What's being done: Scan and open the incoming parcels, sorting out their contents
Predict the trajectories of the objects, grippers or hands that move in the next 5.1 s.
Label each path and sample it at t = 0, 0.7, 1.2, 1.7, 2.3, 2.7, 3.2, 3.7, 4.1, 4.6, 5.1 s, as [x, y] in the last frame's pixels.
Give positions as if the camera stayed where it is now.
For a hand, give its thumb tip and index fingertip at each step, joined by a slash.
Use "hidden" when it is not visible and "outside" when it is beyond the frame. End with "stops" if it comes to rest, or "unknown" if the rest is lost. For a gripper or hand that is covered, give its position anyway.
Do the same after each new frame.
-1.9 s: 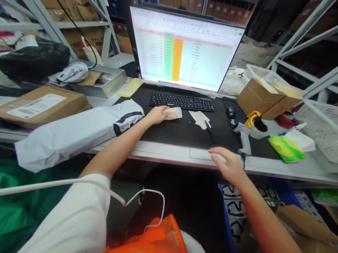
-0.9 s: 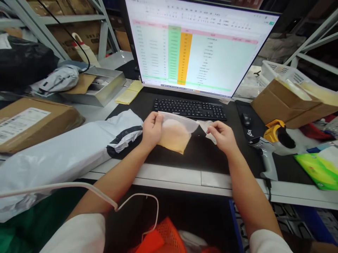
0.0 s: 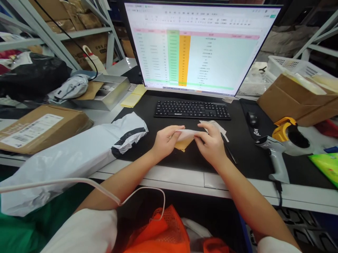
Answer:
translucent white and yellow pouch: [185, 138] [185, 139] [185, 137] [187, 140] [196, 138] [190, 146] [187, 150] [180, 143] [180, 139] [197, 148] [221, 144]
left hand: [180, 131]/[186, 129] [181, 136]/[189, 134] [183, 139]/[184, 133] [183, 140]/[187, 133] [189, 142]/[188, 136] [187, 142]/[185, 139] [187, 136]/[185, 136] [164, 132]/[166, 134] [162, 121]/[164, 120] [209, 133]/[203, 135] [181, 132]/[180, 132]
right hand: [197, 134]/[193, 136] [198, 134]/[195, 135] [199, 135]/[197, 138] [196, 138]/[194, 136] [211, 126]/[207, 132] [200, 133]/[202, 141] [196, 141]/[195, 131] [206, 137]/[205, 138] [206, 129]/[208, 137] [208, 135]/[207, 141] [249, 130]/[245, 132]

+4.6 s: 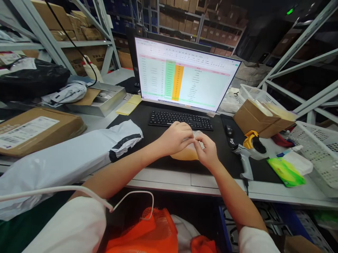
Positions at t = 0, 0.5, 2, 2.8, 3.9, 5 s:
translucent white and yellow pouch: [187, 150] [204, 147] hidden hidden hidden hidden
left hand: [196, 139]/[191, 141] [175, 138]/[174, 138] [140, 143]/[142, 142] [166, 121]/[163, 117] stops
right hand: [195, 140]/[194, 145] [222, 137]/[220, 139] [222, 133]/[221, 131] [222, 128]/[226, 124] [225, 127]/[229, 126] [226, 128]/[229, 126]

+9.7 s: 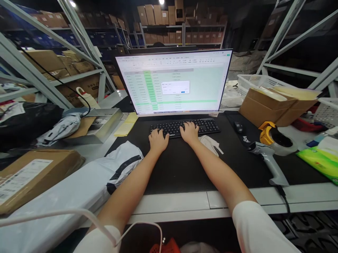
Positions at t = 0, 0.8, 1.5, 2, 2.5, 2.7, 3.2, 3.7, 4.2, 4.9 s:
right hand: [181, 127]/[183, 124] [170, 133]/[171, 128] [189, 124]/[187, 123] [233, 127]/[236, 122] [233, 127]/[236, 122] [234, 127]/[236, 122] [235, 126]/[238, 121] [234, 127]/[239, 124] stops

